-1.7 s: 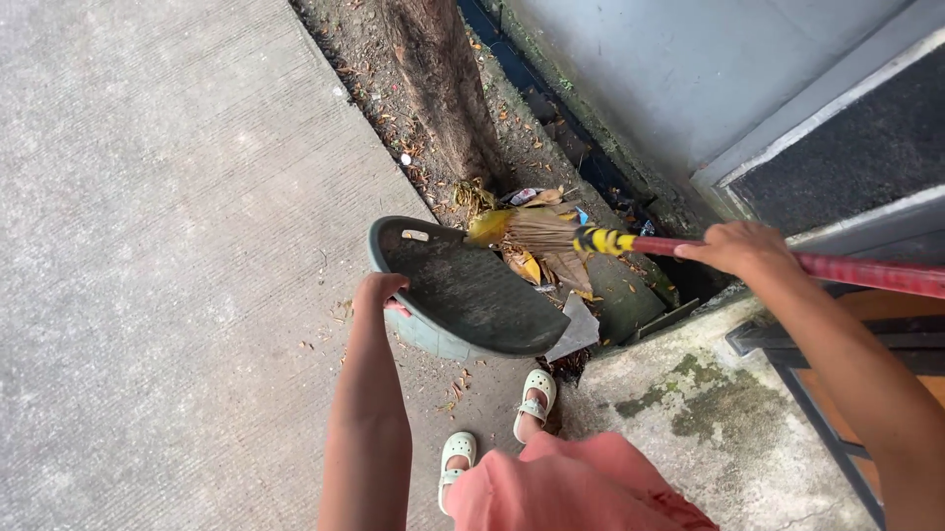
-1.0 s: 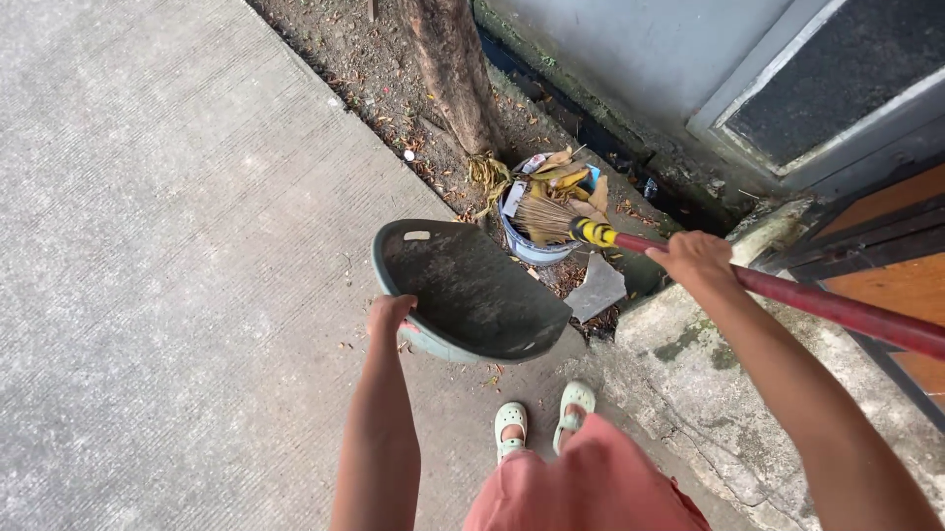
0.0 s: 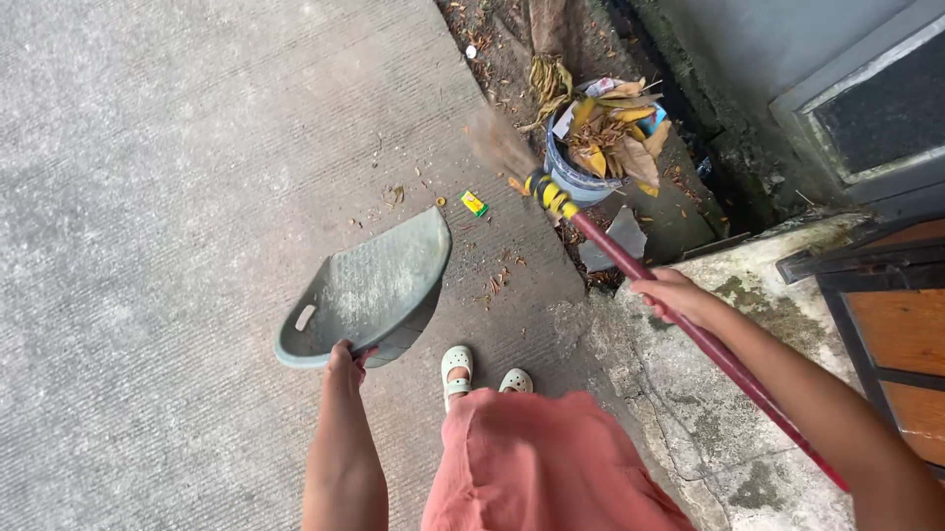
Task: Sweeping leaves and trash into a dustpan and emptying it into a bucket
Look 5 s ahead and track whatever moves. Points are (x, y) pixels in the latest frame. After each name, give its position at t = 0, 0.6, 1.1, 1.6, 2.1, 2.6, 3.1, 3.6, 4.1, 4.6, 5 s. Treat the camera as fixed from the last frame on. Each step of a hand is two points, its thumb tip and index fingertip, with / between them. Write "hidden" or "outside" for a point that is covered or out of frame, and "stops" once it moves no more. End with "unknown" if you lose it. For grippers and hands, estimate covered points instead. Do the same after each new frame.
grey-green plastic dustpan: (369, 292) (349, 305) (339, 298) (345, 292) (348, 291) (341, 307) (318, 310) (284, 322) (288, 297) (312, 253) (321, 251)
stick broom with red handle: (613, 251) (540, 353) (518, 229) (527, 308) (512, 266) (509, 252) (484, 316) (449, 204) (438, 306) (474, 143) (456, 224)
yellow and green wrapper: (474, 204) (474, 204) (474, 204) (474, 204) (474, 204) (474, 204) (474, 204) (492, 136) (509, 124) stops
orange dry leaf: (518, 186) (518, 186) (518, 186) (518, 186) (518, 186) (518, 186) (518, 186) (433, 174) (515, 184) stops
left hand: (352, 343)/(359, 351) (336, 360)/(346, 364) (321, 349)/(329, 355) (326, 341)/(336, 344) (331, 340)/(340, 345) (321, 354)/(329, 358) (301, 361)/(310, 365) (272, 375)/(281, 375) (285, 352)/(296, 351) (314, 305)/(326, 302) (326, 303)/(339, 300)
right hand: (629, 293)/(636, 294) (559, 367)/(568, 367) (526, 262)/(536, 266) (549, 319)/(554, 327) (532, 301)/(545, 311) (520, 274)/(527, 279) (506, 335)/(512, 340) (465, 250)/(475, 253) (464, 320)/(472, 317) (508, 188)/(514, 191) (481, 233)/(485, 233)

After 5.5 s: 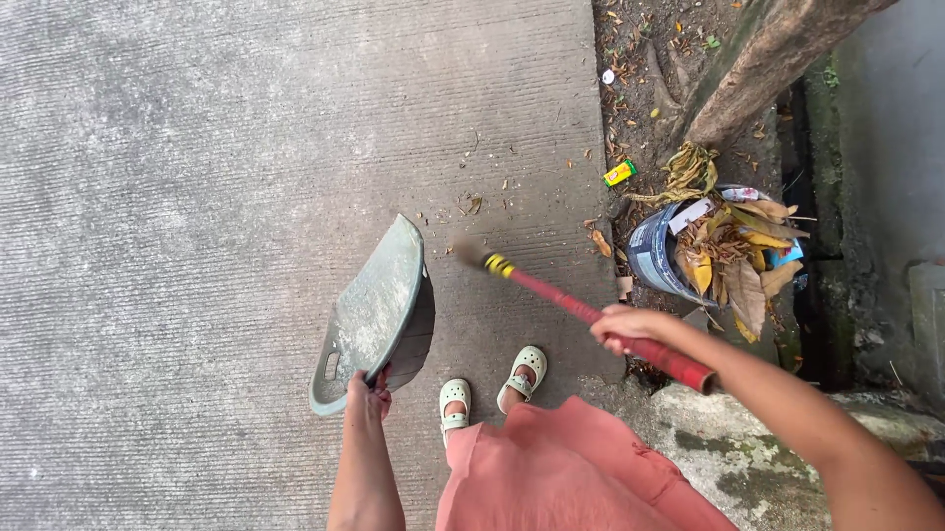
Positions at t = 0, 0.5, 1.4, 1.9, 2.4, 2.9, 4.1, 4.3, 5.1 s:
grey-green plastic dustpan: (378, 317) (359, 312) (281, 221) (269, 199) (271, 195) (301, 153) outside outside (456, 6)
stick broom with red handle: (561, 298) (575, 242) (504, 211) (393, 225) (456, 186) (500, 120) outside outside (561, 91)
small olive-brown leaf: (474, 204) (474, 204) (509, 168) (553, 132) stops
left hand: (367, 369)/(379, 369) (350, 365)/(362, 365) (268, 272)/(278, 273) (254, 247)/(261, 250) (254, 243)/(268, 242) (289, 198)/(299, 197) (358, 25)/(360, 34) outside/(364, 5) (412, 9)/(405, 27)
right hand: (592, 336)/(597, 340) (591, 284)/(597, 289) (514, 252)/(522, 260) (407, 251)/(412, 253) (472, 227)/(477, 229) (511, 155)/(516, 161) (518, 14)/(521, 21) (534, 17)/(542, 22) (540, 125)/(541, 132)

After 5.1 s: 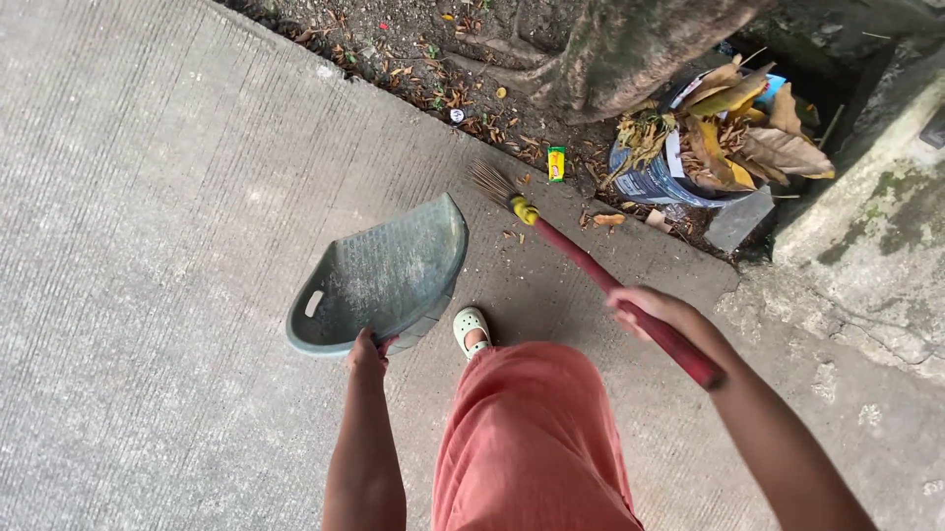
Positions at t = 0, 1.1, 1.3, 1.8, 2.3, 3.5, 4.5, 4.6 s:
grey-green plastic dustpan: (384, 277) (464, 276) (462, 271) (457, 267) (462, 261) (457, 266) (483, 267) (486, 267)
stick broom with red handle: (579, 257) (659, 210) (653, 205) (608, 246) (613, 181) (573, 251) (717, 287) (708, 285)
yellow and green wrapper: (555, 164) (555, 164) (555, 164) (555, 164) (555, 164) (429, 282) (450, 279) (452, 277)
small olive-brown leaf: (517, 221) (517, 221) (517, 221) (509, 241) (502, 261) (500, 268) (522, 278) (525, 277)
left hand: (370, 330)/(375, 342) (443, 314)/(436, 324) (441, 315)/(434, 325) (440, 316)/(429, 325) (444, 309)/(433, 318) (436, 315)/(424, 322) (458, 315)/(447, 316) (462, 314)/(449, 316)
right hand: (607, 303)/(617, 308) (670, 226)/(698, 240) (657, 209)/(683, 212) (622, 261)/(647, 253) (625, 196)/(657, 199) (582, 259)/(608, 256) (717, 303)/(738, 317) (705, 295)/(731, 311)

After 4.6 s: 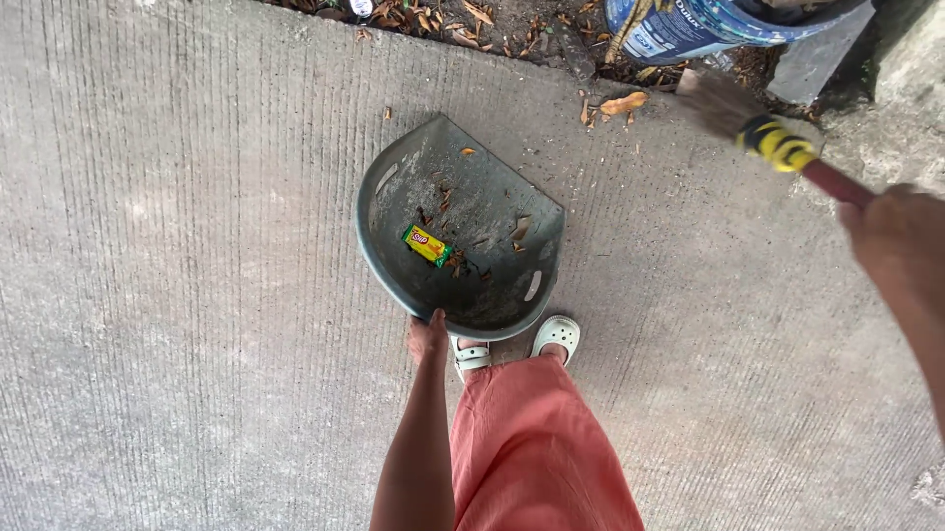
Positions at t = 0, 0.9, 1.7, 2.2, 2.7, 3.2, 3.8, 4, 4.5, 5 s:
grey-green plastic dustpan: (459, 232) (462, 225) (403, 242) (394, 239) (375, 250) (338, 278) (533, 379) (695, 348) outside outside
stick broom with red handle: (839, 184) (674, 264) (578, 187) (527, 196) (725, 177) (884, 296) outside outside hidden hidden
yellow and green wrapper: (427, 245) (430, 239) (383, 257) (372, 252) (358, 261) (331, 285) (451, 267) (519, 203) (707, 96) hidden
orange dry leaf: (623, 103) (444, 200) (371, 228) (364, 221) (357, 232) (319, 240) (449, 193) (519, 136) (688, 32) (734, 11)
small olive-brown leaf: (520, 230) hidden (463, 221) (451, 226) (442, 232) (431, 225) (812, 451) outside outside hidden
left hand: (440, 312)/(426, 315) (440, 304)/(428, 309) (389, 326)/(386, 331) (373, 325)/(366, 329) (354, 346)/(349, 344) (328, 405)/(325, 395) (370, 516)/(368, 489) (444, 479)/(432, 435) (839, 189)/(782, 235) outside
right hand: (837, 205)/(894, 223) (694, 279)/(725, 276) (593, 199)/(644, 193) (532, 204)/(567, 188) (769, 214)/(825, 223) outside outside outside unknown

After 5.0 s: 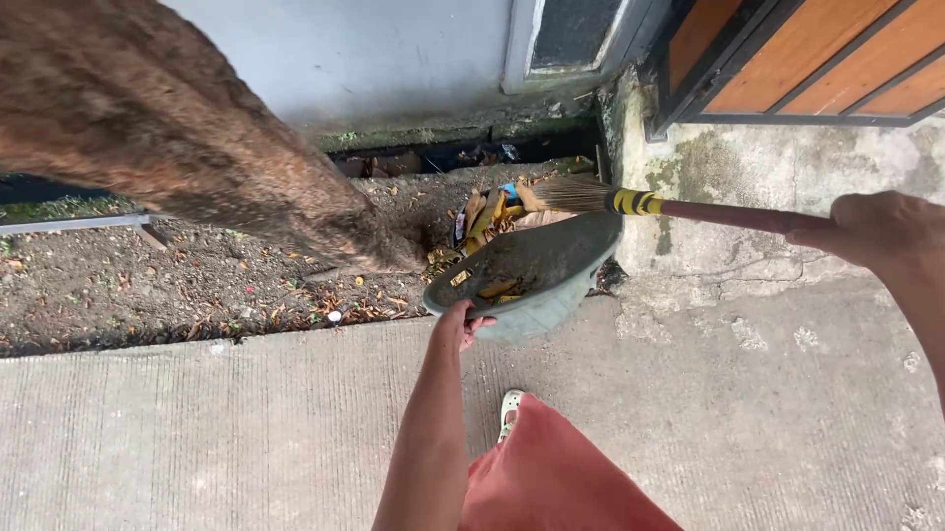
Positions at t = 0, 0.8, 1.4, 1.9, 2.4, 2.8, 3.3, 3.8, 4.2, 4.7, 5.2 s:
grey-green plastic dustpan: (526, 276) (524, 278) (523, 278) (511, 301) (456, 372) (410, 431) (427, 450) (432, 469) (417, 471) (352, 482) (321, 479)
stick broom with red handle: (706, 212) (652, 198) (647, 192) (709, 318) (763, 428) (674, 472) (627, 409) (592, 435) (592, 410) (456, 426) (484, 450)
beige cardboard scrap: (529, 296) (529, 296) (529, 296) (529, 296) (529, 296) (529, 296) (529, 296) (488, 381) (306, 330) stops
left hand: (473, 306)/(485, 319) (466, 292)/(464, 294) (468, 294)/(468, 296) (450, 312)/(452, 317) (413, 382)/(407, 390) (394, 410)/(361, 417) (395, 467)/(372, 461) (404, 479)/(380, 475) (385, 486)/(363, 479) (320, 499)/(303, 487) (287, 496)/(270, 488)
right hand: (789, 230)/(848, 254) (740, 172)/(818, 181) (720, 172)/(790, 181) unknown

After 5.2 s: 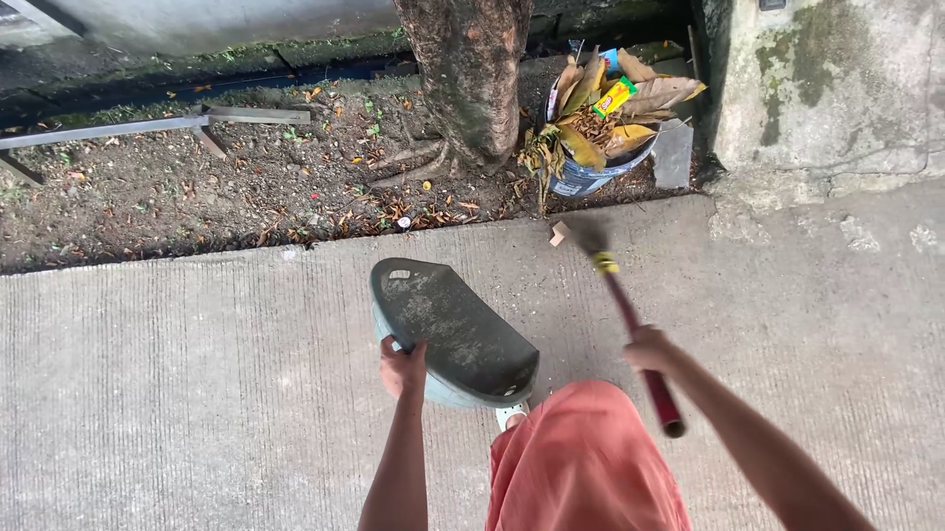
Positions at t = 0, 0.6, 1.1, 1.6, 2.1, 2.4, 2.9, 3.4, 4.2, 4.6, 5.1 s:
grey-green plastic dustpan: (452, 333) (442, 337) (431, 353) (439, 356) (428, 372) (428, 367) (423, 372) (405, 381) (397, 385) (418, 387) (461, 415)
stick broom with red handle: (625, 307) (732, 332) (581, 321) (684, 362) (609, 334) (745, 378) (546, 343) (687, 347) (550, 301) (611, 248) (630, 285)
left hand: (421, 347)/(399, 341) (413, 352)/(396, 355) (409, 365)/(394, 365) (407, 375)/(392, 376) (405, 386)/(388, 387) (402, 380)/(387, 389) (402, 392)/(387, 392) (381, 402)/(367, 405) (376, 408)/(363, 409) (403, 420)/(393, 425) (452, 453)/(442, 459)
right hand: (633, 354)/(636, 350) (734, 383)/(735, 392) (602, 372)/(613, 378) (678, 394)/(682, 399) (641, 391)/(650, 397) (741, 423)/(740, 425) (574, 390)/(583, 396) (682, 381)/(685, 386) (593, 349)/(608, 345) (666, 277)/(678, 264) (670, 282)/(676, 276)

